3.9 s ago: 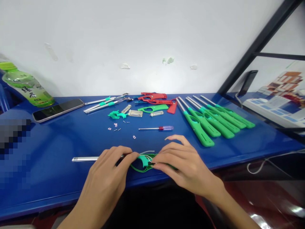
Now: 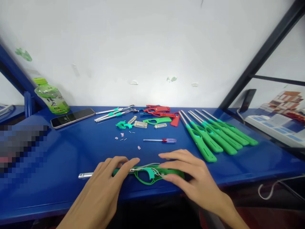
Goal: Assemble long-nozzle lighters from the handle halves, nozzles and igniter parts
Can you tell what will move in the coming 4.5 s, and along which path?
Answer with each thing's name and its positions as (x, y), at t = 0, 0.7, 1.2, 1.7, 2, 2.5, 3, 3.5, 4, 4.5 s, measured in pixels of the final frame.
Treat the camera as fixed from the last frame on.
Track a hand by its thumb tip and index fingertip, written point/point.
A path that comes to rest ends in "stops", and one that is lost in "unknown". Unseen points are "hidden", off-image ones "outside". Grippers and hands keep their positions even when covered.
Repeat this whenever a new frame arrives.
clear lighter fuel tank: (161, 125) (160, 127) (170, 125) (176, 120) (152, 133) (152, 141) (152, 142) (152, 140) (150, 141) (144, 141)
small white plastic lever: (139, 148) hidden hidden (118, 133) (125, 132) (133, 140) (138, 139) (141, 143) (141, 143) (138, 145)
left hand: (117, 174)/(138, 159) (139, 145)/(136, 144) (129, 144)/(129, 150) (120, 131)/(121, 137) (126, 134)/(128, 135) (138, 137)/(136, 142) (141, 137)/(138, 141) (145, 141)/(141, 143) (145, 140)/(137, 146) (143, 142)/(128, 148)
right hand: (164, 174)/(160, 168) (160, 129)/(159, 126) (167, 128)/(167, 126) (172, 126)/(172, 124) (151, 139)/(150, 136) (148, 146)/(145, 143) (148, 146)/(146, 141) (149, 143)/(147, 141) (148, 144)/(144, 142) (149, 143)/(141, 136)

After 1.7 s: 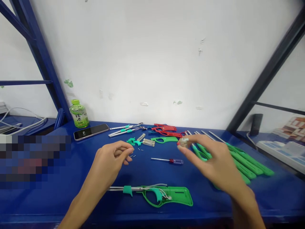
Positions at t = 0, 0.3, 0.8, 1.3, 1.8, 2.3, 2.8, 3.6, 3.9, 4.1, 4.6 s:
clear lighter fuel tank: (184, 142) (163, 152) (162, 159) (163, 160) (163, 159) (161, 159) (156, 159) stops
small white plastic lever: (133, 149) (140, 149) (147, 157) (151, 157) (153, 161) (153, 161) (151, 162) (150, 164) (152, 163) (151, 160) hidden
left hand: (135, 147)/(134, 153) (141, 150)/(141, 152) (151, 154)/(148, 159) (154, 155)/(150, 159) (157, 159)/(152, 160) (157, 158)/(148, 163) (156, 159)/(141, 164) (154, 166)/(132, 170) (154, 160)/(134, 172) (151, 154)/(140, 169) (141, 169)/(136, 176)
right hand: (181, 147)/(181, 145) (162, 157)/(161, 155) (158, 164)/(156, 161) (159, 164)/(156, 160) (159, 161)/(157, 159) (159, 163)/(154, 160) (160, 161)/(153, 154) (165, 157)/(153, 154) (164, 158)/(152, 154) (158, 161)/(150, 154) (160, 162)/(149, 156)

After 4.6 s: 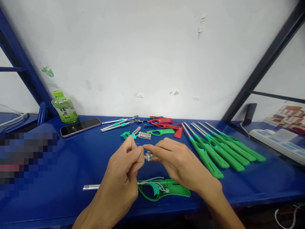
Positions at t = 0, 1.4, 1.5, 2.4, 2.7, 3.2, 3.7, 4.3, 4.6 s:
green long-nozzle lighter body: (150, 187) (158, 187) (158, 187) stops
clear lighter fuel tank: (149, 155) (184, 162) (181, 165) (173, 177) stops
left hand: (134, 165)/(128, 175) (157, 175)/(162, 182) (158, 175)/(162, 181) (157, 180)/(165, 182) (158, 180)/(164, 182) (159, 180)/(165, 182) (158, 181)/(166, 182) (157, 182)/(167, 181) (158, 180)/(164, 180)
right hand: (155, 157)/(142, 151) (181, 164)/(178, 168) (176, 168)/(176, 174) (171, 173)/(172, 184) (171, 173)/(170, 182) (172, 174)/(169, 182) (171, 176)/(168, 181) (170, 177)/(167, 181) (172, 175)/(169, 181)

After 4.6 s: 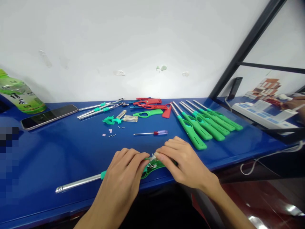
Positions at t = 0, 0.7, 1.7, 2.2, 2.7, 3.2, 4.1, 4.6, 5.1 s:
clear lighter fuel tank: (157, 156) (156, 158) (162, 158) stops
left hand: (144, 161)/(150, 160) (147, 162)/(152, 163) (136, 168)/(142, 164) stops
right hand: (158, 155)/(156, 160) (157, 156)/(155, 161) (157, 160)/(153, 159) (159, 160)/(154, 161) (159, 161)/(152, 160) (161, 161)/(151, 160) (160, 164)/(155, 163) stops

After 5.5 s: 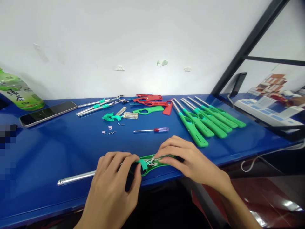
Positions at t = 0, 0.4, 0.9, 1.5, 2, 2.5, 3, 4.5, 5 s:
green long-nozzle lighter body: (143, 165) (143, 164) (142, 165) (143, 164) (143, 164) (142, 162) (142, 162) (136, 163) (136, 163)
left hand: (136, 163)/(140, 160) (136, 164)/(140, 161) (136, 164)/(138, 161) (136, 164)/(143, 158) (143, 167)/(142, 158) (144, 170)/(150, 158) (144, 170)/(149, 158) (87, 145)/(89, 137) (78, 158)/(94, 154)
right hand: (161, 161)/(154, 160) (160, 161)/(154, 160) (160, 161)/(154, 159) (160, 162)/(155, 161) (160, 161)/(157, 164) (160, 160)/(157, 162) (161, 162)/(156, 162) (149, 116)/(147, 110) unknown

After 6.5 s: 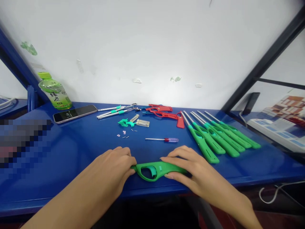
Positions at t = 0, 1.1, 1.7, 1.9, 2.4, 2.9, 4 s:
green long-nozzle lighter body: (148, 171) (150, 168) (155, 164) (160, 161) (162, 165) (164, 164) (166, 166)
green handle cover half: (161, 169) (163, 166) (169, 168) (173, 165) (177, 169) (180, 168) (183, 170)
right hand: (167, 176)/(160, 162) (168, 169)/(161, 158) (169, 170)/(168, 173) (178, 166)/(172, 167) (180, 171)/(172, 165) (182, 166)/(175, 170) (186, 169)/(177, 173)

